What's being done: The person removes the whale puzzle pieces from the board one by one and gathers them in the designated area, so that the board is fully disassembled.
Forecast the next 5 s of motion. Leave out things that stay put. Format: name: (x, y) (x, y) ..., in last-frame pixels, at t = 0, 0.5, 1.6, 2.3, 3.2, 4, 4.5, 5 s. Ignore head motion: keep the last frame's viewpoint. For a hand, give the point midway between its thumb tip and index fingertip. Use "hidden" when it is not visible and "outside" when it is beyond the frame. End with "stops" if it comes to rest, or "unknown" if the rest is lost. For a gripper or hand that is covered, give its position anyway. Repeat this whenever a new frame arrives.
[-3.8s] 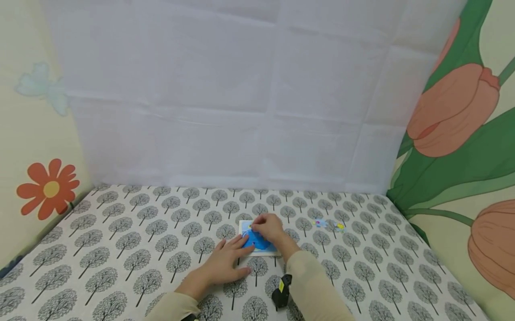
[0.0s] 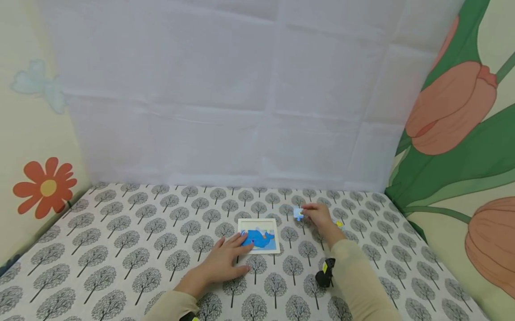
right hand: (285, 208) (285, 211) (286, 212) (288, 209) (271, 211) (258, 226) (254, 232) (253, 233)

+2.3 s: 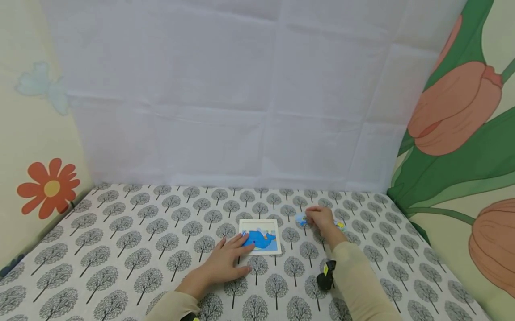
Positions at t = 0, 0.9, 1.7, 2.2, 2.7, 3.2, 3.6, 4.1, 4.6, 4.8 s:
right hand: (289, 210) (273, 212) (259, 226) (255, 233) (254, 234) (254, 234) (254, 234) (255, 234) stops

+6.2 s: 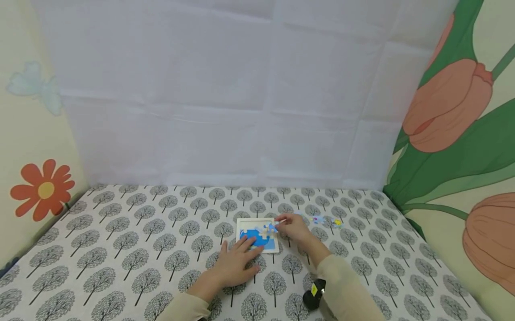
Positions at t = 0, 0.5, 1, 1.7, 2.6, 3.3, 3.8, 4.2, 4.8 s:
whale tail puzzle piece: (271, 227) (280, 223) (295, 222) (318, 218) (340, 229) (342, 234) stops
right hand: (258, 222) (266, 219) (280, 218) (304, 213) (325, 223) (327, 229) stops

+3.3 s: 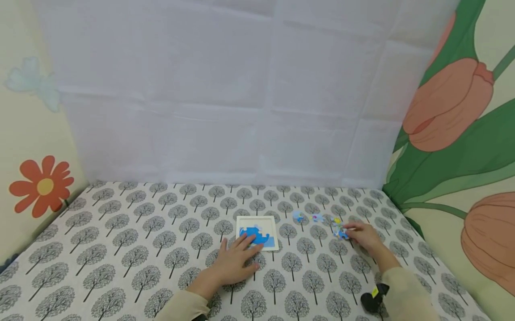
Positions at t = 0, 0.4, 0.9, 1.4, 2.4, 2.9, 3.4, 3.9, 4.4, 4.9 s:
right hand: (327, 227) (327, 228) (328, 229) (328, 228) (301, 215) (274, 215) (254, 219) (248, 224) (244, 226) (243, 228)

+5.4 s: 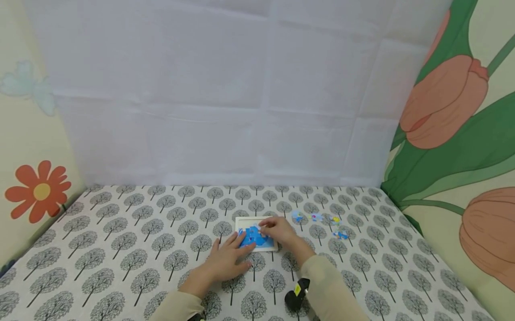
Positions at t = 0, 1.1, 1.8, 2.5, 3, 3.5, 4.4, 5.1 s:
bright blue whale body puzzle piece: (255, 232) (257, 230) (258, 227) (273, 220) (286, 220) (300, 219) (319, 226) (321, 230)
right hand: (243, 226) (244, 224) (245, 220) (260, 214) (273, 214) (287, 213) (305, 218) (307, 223)

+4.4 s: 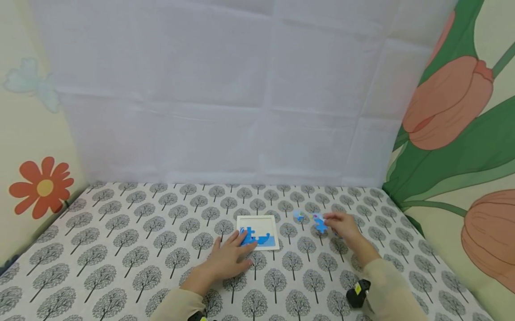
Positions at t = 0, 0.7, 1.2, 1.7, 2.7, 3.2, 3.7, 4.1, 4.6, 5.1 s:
right hand: (306, 218) (308, 223) (308, 224) (308, 224) (308, 223) (309, 222) (303, 219) (283, 215) (258, 216) (241, 221)

